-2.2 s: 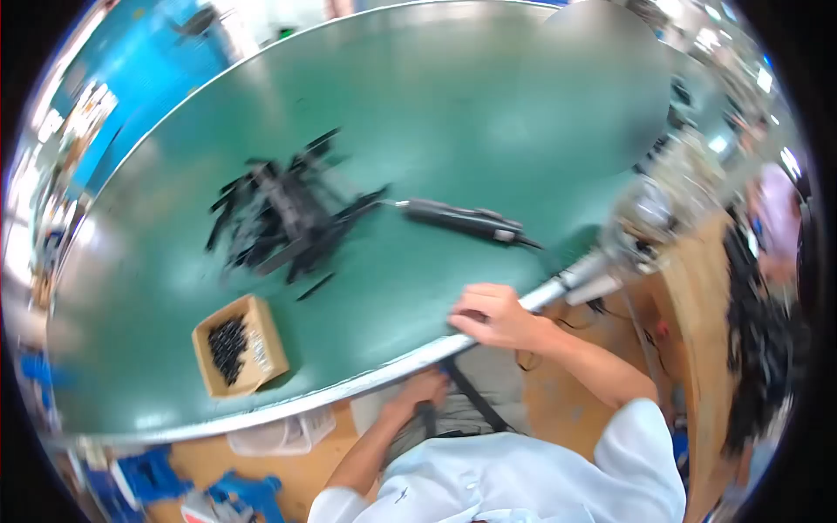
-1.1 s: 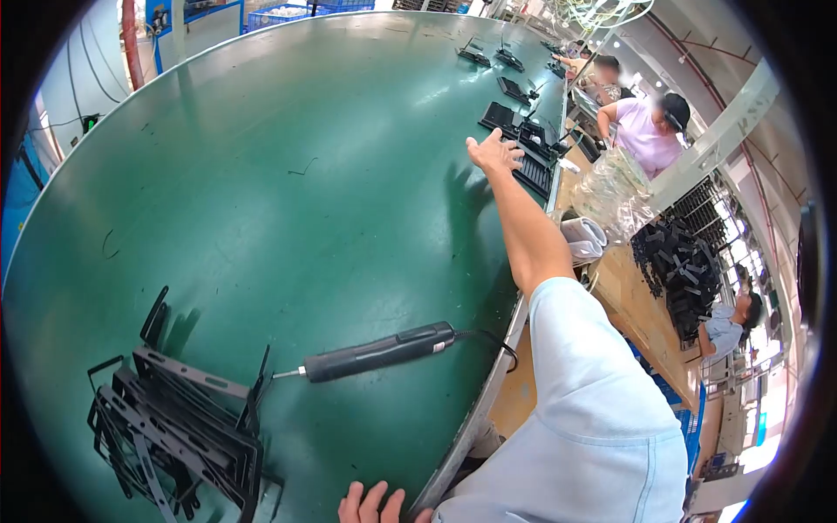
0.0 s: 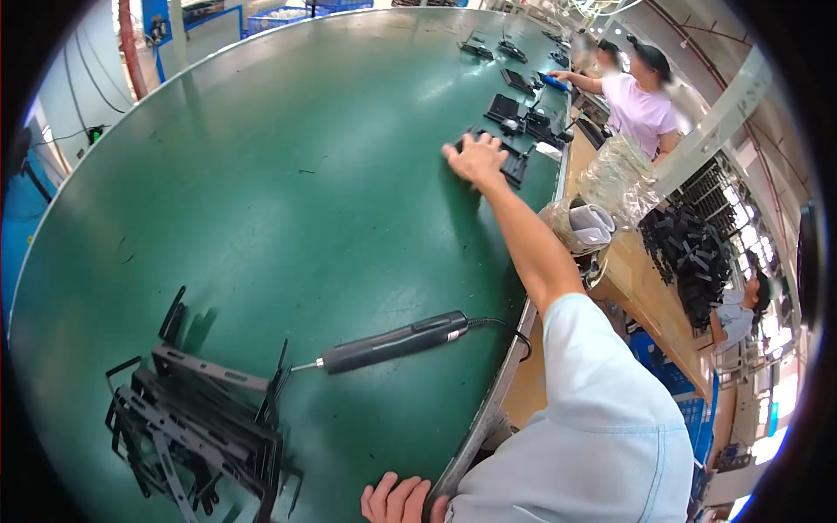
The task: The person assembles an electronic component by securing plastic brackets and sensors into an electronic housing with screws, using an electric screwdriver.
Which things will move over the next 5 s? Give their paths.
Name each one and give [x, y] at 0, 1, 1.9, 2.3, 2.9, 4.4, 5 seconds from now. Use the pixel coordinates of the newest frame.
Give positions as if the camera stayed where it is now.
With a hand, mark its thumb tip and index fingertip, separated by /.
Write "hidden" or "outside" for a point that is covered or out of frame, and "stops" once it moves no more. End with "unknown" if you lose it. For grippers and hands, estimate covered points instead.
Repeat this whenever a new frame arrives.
black ribbed floodlight housing with sensor: [501, 160] [383, 211] [454, 471] [429, 472] [415, 443] stops
left hand: [434, 498]/[424, 481] [430, 502]/[421, 494] [467, 520]/[450, 520] [480, 498]/[466, 486] [363, 497]/[348, 492] outside outside
right hand: [447, 148]/[469, 138] [398, 152]/[406, 161] [505, 411]/[486, 415] [501, 427]/[497, 407] [459, 468]/[454, 462] [520, 501]/[496, 500] [476, 517]/[472, 515]

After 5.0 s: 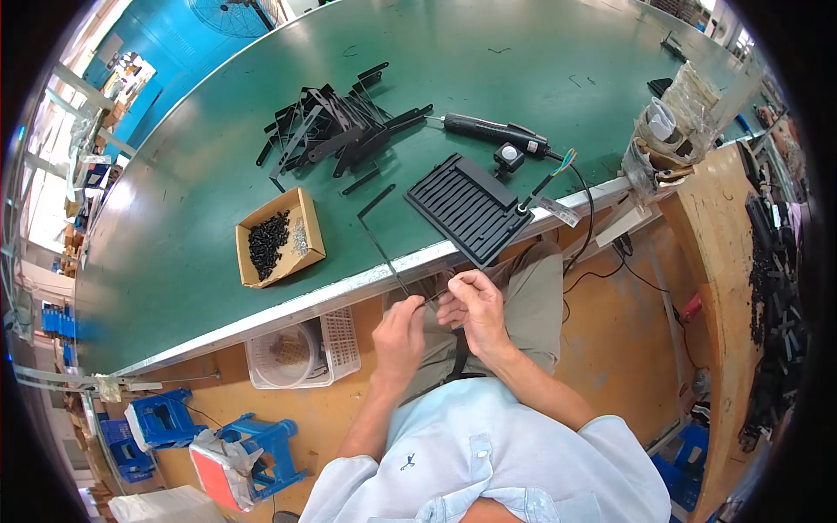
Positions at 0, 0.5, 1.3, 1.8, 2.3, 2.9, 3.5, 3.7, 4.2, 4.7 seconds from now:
black electric screwdriver: [494, 133] [494, 133] [494, 133] [494, 133] [494, 133] [524, 126] [614, 231] [593, 272] [534, 291] [527, 299]
black U-shaped bracket: [383, 252] [437, 226] [429, 205] stops
small black screw: hidden hidden hidden hidden hidden hidden [442, 206] [452, 218] [471, 219] [468, 232]
left hand: [420, 312]/[419, 298] [469, 272]/[470, 262] [369, 255]/[367, 245] [282, 234]/[281, 230] [281, 232]/[282, 227] [253, 224]/[254, 220] [434, 206]/[440, 199] [441, 213]/[448, 211] [454, 217]/[460, 214] [462, 227]/[466, 226]
right hand: [454, 280]/[453, 284] [502, 243]/[507, 236] [508, 268]/[513, 261] [547, 258]/[550, 258] [542, 147]/[536, 116] [542, 152]/[537, 139] [633, 252]/[602, 236] [592, 303]/[581, 281] [541, 335]/[537, 296] [537, 338]/[529, 306]

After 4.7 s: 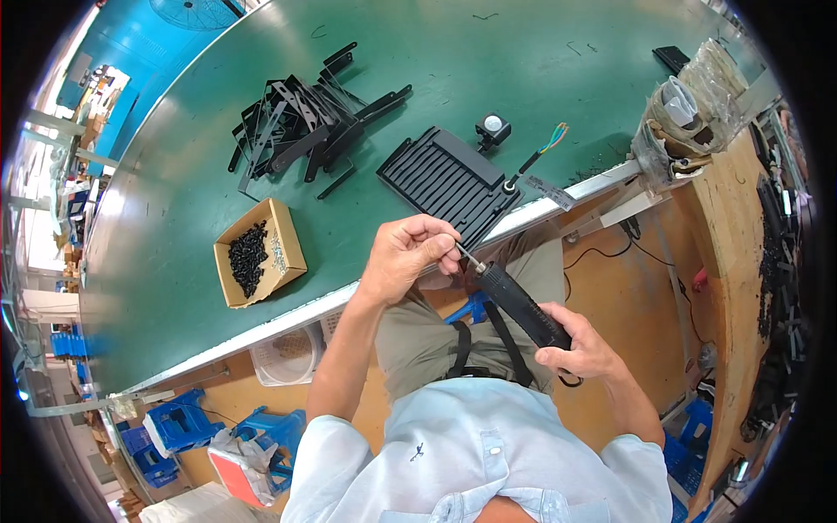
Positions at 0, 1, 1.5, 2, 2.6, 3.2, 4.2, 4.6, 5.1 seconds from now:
black electric screwdriver: [526, 311] [527, 309] [522, 322] [522, 318] [573, 300] hidden [543, 286] stops
small black screw: [456, 243] [490, 213] [486, 229] [481, 246] [526, 221] hidden [490, 214] stops
left hand: [449, 239]/[454, 235] [350, 255]/[349, 244] [271, 252]/[272, 243] [258, 236]/[257, 233] [493, 212]/[494, 208] [490, 215]/[492, 209] [484, 210]/[484, 204] [490, 208]/[490, 204] [490, 206]/[492, 200]
right hand: [536, 361]/[528, 316] [516, 365]/[524, 315] [521, 373]/[527, 320] [526, 371]/[531, 320] [566, 350]/[573, 303] unknown

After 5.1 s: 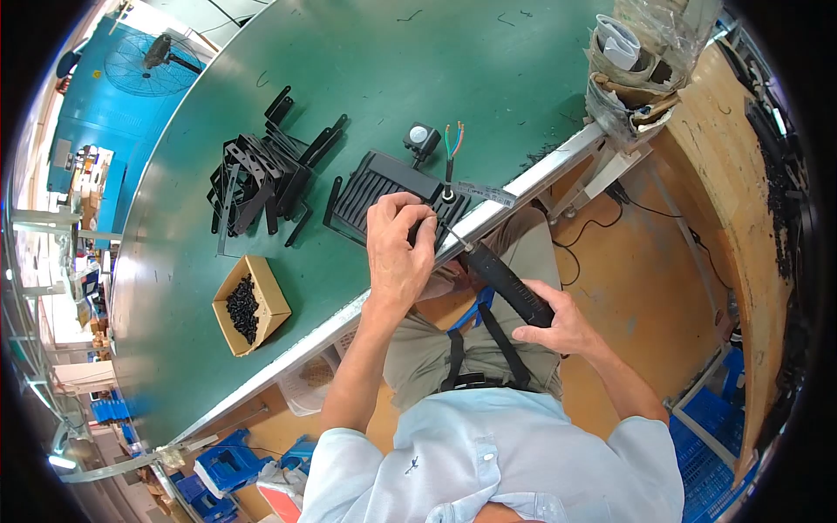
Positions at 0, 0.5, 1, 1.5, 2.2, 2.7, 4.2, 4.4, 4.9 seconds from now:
black ribbed floodlight housing with sensor: [398, 197] [398, 197] [398, 197] [398, 197] [398, 197] [398, 197] [404, 186] [430, 200] [399, 202]
black electric screwdriver: [509, 285] [509, 285] [507, 290] [505, 299] [519, 288] [528, 270] [553, 323] [562, 315] [566, 309]
black U-shaped bracket: [351, 238] [349, 234] [347, 232] [359, 234] [357, 234] [357, 234] [369, 228] [373, 202] [383, 166]
left hand: [429, 221]/[429, 216] [429, 223]/[428, 217] [427, 231]/[429, 220] [438, 241]/[438, 229] [432, 252]/[428, 229] [432, 251]/[427, 233] [478, 188]/[470, 182] [436, 278]/[443, 265] [343, 248]/[345, 243]
right hand: [513, 337]/[514, 285] [513, 336]/[514, 284] [509, 341]/[510, 290] [506, 350]/[505, 305] [525, 337]/[525, 285] [541, 321]/[541, 282] [535, 365]/[548, 335] [545, 357]/[558, 334] [548, 346]/[560, 325]

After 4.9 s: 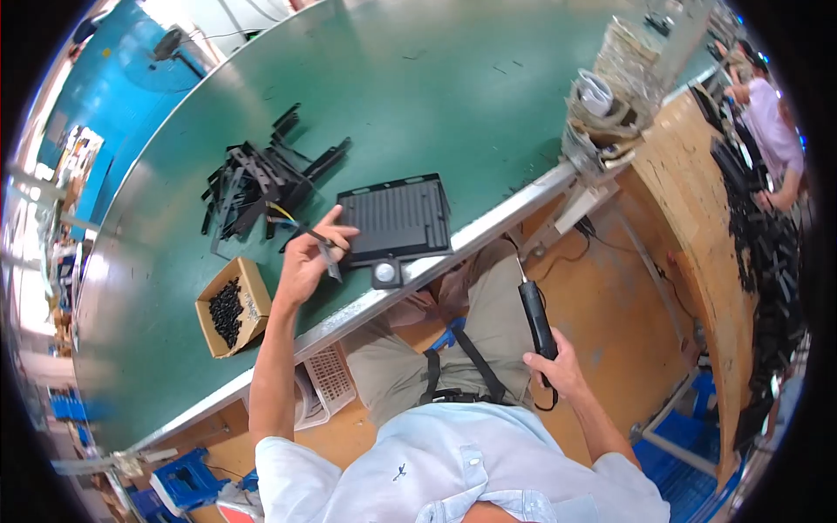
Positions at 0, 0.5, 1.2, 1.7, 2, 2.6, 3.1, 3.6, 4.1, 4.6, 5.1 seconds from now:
black ribbed floodlight housing with sensor: [394, 220] [400, 228] [409, 232] stops
black electric screwdriver: [539, 323] [538, 331] [546, 308] [489, 333] [489, 331] [454, 330] [453, 331] [455, 348] [492, 343] [486, 343] [471, 354]
black U-shaped bracket: [388, 183] [422, 191] [439, 218] stops
small black screw: hidden hidden hidden hidden hidden hidden [379, 272] [381, 299] [449, 280] [445, 278] [426, 289]
left hand: [342, 254]/[344, 249] [344, 209]/[352, 205] [291, 277]/[294, 260] [234, 289]/[234, 285] [231, 288]/[229, 286] [329, 268]/[338, 264] [367, 273]/[372, 267] [378, 292]/[381, 291] [377, 280]/[375, 262] [229, 290]/[230, 286] [238, 297]/[238, 293]
right hand: [524, 356]/[533, 339] [524, 363]/[533, 347] [537, 354]/[531, 309] [489, 378]/[488, 342] [490, 376]/[488, 342] [458, 384]/[456, 344] [458, 384]/[456, 338] [475, 397]/[456, 365] [484, 396]/[489, 356] [481, 391]/[488, 359] [466, 399]/[473, 365]

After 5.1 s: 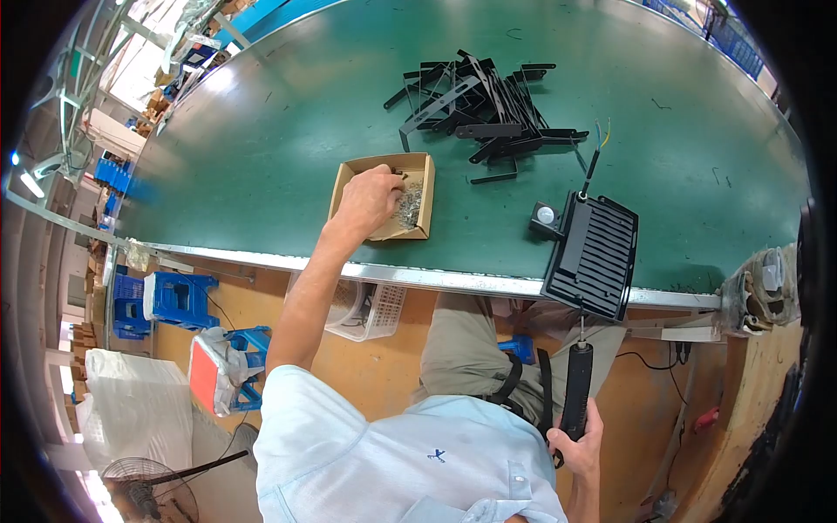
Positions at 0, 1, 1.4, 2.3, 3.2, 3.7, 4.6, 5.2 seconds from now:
black ribbed floodlight housing with sensor: [592, 256] [594, 257] [591, 255] [614, 258] stops
black electric screwdriver: [575, 395] [586, 406] [592, 403] [608, 401] [610, 391] [606, 389] stops
black U-shaped bracket: [633, 267] [634, 269] [629, 267] [651, 257] stops
small black screw: [582, 316] [595, 329] [602, 330] [617, 329] [612, 315] [612, 315] [616, 312] hidden
left hand: [397, 190]/[398, 187] [578, 267]/[589, 264] [591, 278]/[600, 276] [623, 310]/[629, 305] [622, 311]/[629, 306] [617, 312]/[628, 310] [581, 313]/[590, 309] [397, 202]/[397, 195]
right hand: [547, 430]/[565, 404] [557, 444]/[574, 415] [567, 441]/[579, 413] [586, 437]/[596, 410] [590, 429]/[602, 396] [586, 427]/[595, 395] [581, 416]/[593, 391] [586, 414]/[597, 382]

